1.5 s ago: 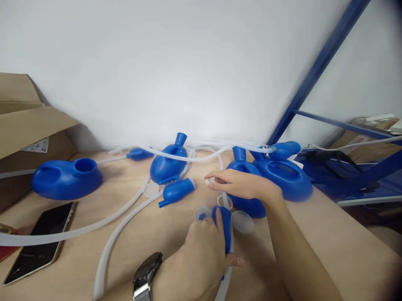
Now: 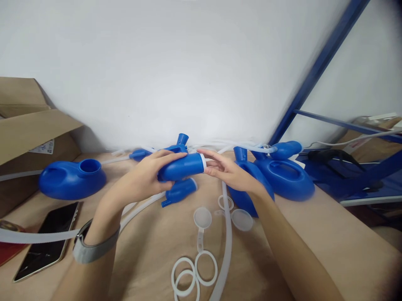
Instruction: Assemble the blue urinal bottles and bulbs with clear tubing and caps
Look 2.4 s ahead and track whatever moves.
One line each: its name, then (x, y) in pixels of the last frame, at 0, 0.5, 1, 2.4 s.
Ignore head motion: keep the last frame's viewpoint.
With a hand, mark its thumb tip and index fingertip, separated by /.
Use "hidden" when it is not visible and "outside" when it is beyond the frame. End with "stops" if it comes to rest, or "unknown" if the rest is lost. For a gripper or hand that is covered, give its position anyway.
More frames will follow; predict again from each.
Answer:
left hand: (175, 181)/(186, 153) (178, 179)/(189, 153) (178, 178)/(189, 154) (184, 180)/(192, 158)

